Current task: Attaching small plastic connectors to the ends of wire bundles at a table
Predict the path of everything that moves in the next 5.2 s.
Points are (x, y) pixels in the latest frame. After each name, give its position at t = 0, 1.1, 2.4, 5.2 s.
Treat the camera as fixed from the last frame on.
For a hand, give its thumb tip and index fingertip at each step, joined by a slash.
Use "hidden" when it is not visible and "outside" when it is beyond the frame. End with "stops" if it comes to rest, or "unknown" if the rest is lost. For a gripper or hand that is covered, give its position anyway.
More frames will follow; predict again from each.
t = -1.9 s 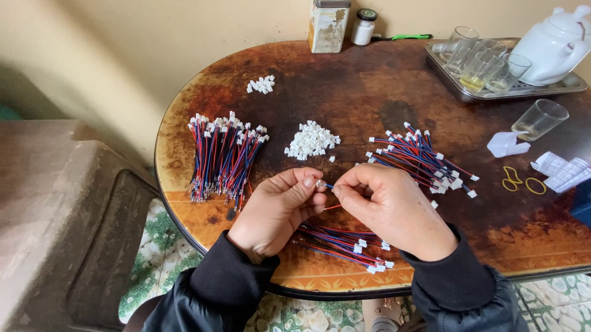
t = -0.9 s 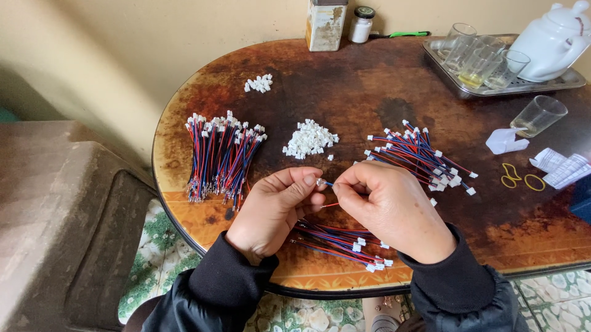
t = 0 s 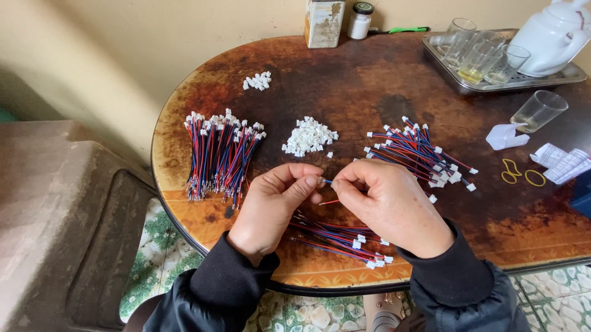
red and blue wire pair: (338, 192) (330, 188) (328, 180) (374, 175)
small white plastic connector: (319, 181) (317, 177) (315, 178) (356, 159)
right hand: (338, 185)/(338, 196) (332, 181)/(326, 181) (334, 179)/(335, 187) (374, 225)/(373, 210)

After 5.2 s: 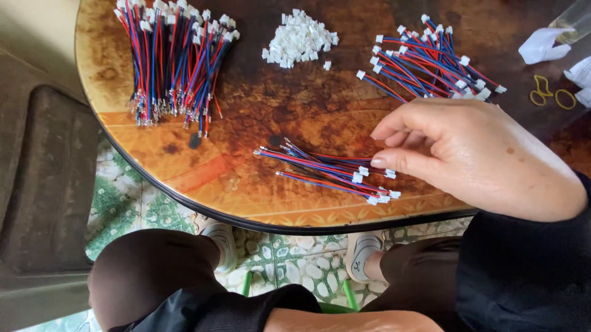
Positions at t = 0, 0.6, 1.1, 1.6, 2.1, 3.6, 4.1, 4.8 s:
red and blue wire pair: (312, 164) (316, 165) (345, 119) (331, 117) (343, 102) (324, 91) (323, 82) (329, 95)
right hand: (382, 162)/(380, 143) (362, 178)/(365, 171) (366, 135)/(372, 122) (357, 126)/(357, 109) (378, 91)/(384, 61) (331, 99)/(330, 111) (332, 86)/(326, 92) (332, 92)/(324, 97)

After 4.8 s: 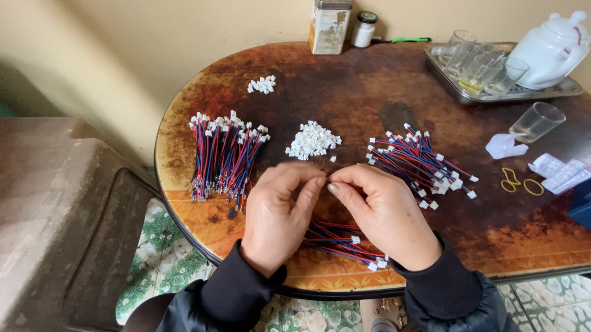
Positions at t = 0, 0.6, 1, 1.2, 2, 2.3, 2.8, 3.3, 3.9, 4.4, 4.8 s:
red and blue wire pair: (331, 181) (364, 175) (365, 176) (368, 177) (343, 197) (345, 195) (345, 196) (343, 199) (341, 197) (329, 183) (326, 168)
small white plastic connector: hidden hidden hidden hidden (324, 184) (325, 184) (325, 185) (328, 189) (328, 187) (318, 171) (317, 157)
left hand: (319, 177)/(324, 176) (298, 162)/(304, 158) (334, 164)/(331, 159) (335, 159)/(333, 158) (321, 180)/(330, 178) (321, 179)/(330, 178) (321, 182)/(328, 179) (325, 188)/(329, 185) (324, 187)/(329, 184) (312, 170)/(319, 165) (312, 153)/(319, 151)
right hand: (333, 179)/(328, 182) (370, 170)/(366, 171) (372, 172)/(368, 172) (374, 174)/(370, 175) (346, 193)/(344, 196) (348, 189)/(347, 195) (348, 190)/(348, 197) (348, 192)/(347, 197) (344, 192)/(342, 194) (331, 180)/(330, 181) (329, 163)/(325, 166)

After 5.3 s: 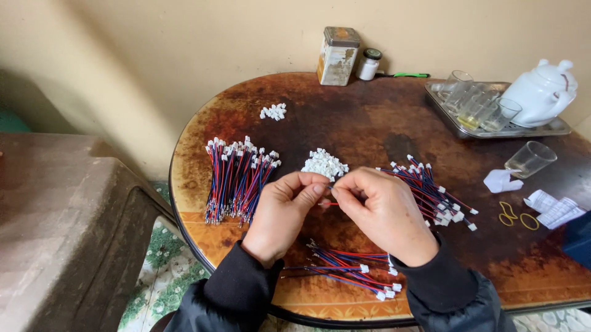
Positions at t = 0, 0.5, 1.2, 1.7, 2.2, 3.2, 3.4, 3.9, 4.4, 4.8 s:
small white plastic connector: (327, 185) (319, 183) (322, 188) (322, 189) (318, 193) stops
left hand: (323, 182)/(329, 182) (312, 180)/(319, 177) (321, 189)/(323, 189) (319, 190)/(323, 189) (312, 187)/(320, 186) (317, 191)/(324, 191) (316, 192)/(323, 191) stops
right hand: (336, 189)/(336, 193) (330, 186)/(327, 189) (335, 193)/(331, 193) (335, 193)/(330, 194) (337, 195)/(335, 199) (336, 199)/(333, 202) (333, 198)/(330, 201) (330, 202)/(329, 204) (344, 202)/(346, 208) (344, 202)/(347, 207)

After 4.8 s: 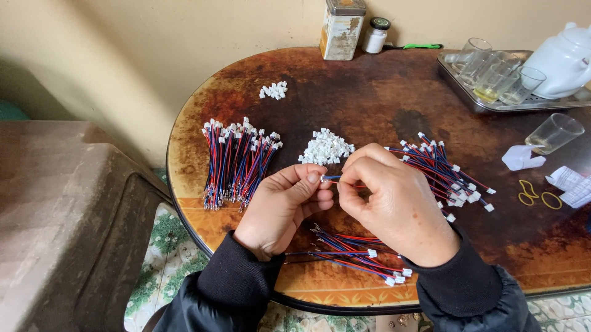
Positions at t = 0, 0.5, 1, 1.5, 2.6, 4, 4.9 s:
red and blue wire pair: hidden hidden hidden hidden (357, 240) (356, 187) (351, 186)
left hand: (316, 177)/(323, 173) (317, 178)/(324, 173) (315, 177)/(323, 172) (322, 178)/(327, 172) (360, 240)/(353, 238) (331, 189)/(336, 178) (335, 185)/(336, 196)
right hand: (349, 186)/(352, 191) (346, 182)/(351, 190) (344, 178)/(347, 187) (341, 178)/(343, 181) (368, 253)/(374, 242) (358, 191)/(357, 194) (357, 185)/(358, 198)

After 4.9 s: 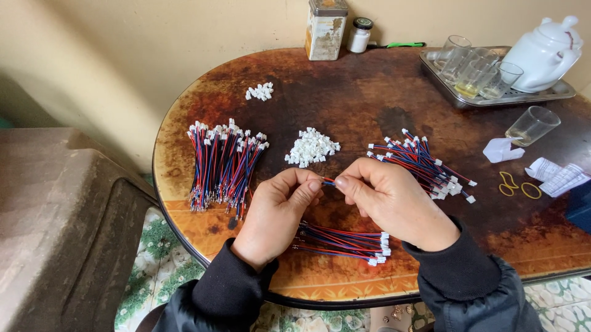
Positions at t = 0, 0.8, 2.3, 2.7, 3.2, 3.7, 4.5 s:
red and blue wire pair: (333, 182) (375, 164) (357, 191) (352, 193) stops
left hand: (318, 181)/(319, 192) (303, 153)/(309, 152) (323, 176)/(333, 172) (320, 178)/(326, 176) (321, 179)/(327, 177) (322, 180)/(328, 176) (331, 185)/(335, 185)
right hand: (339, 180)/(342, 193) (376, 158)/(378, 169) (356, 184)/(357, 194) (351, 185)/(351, 196) stops

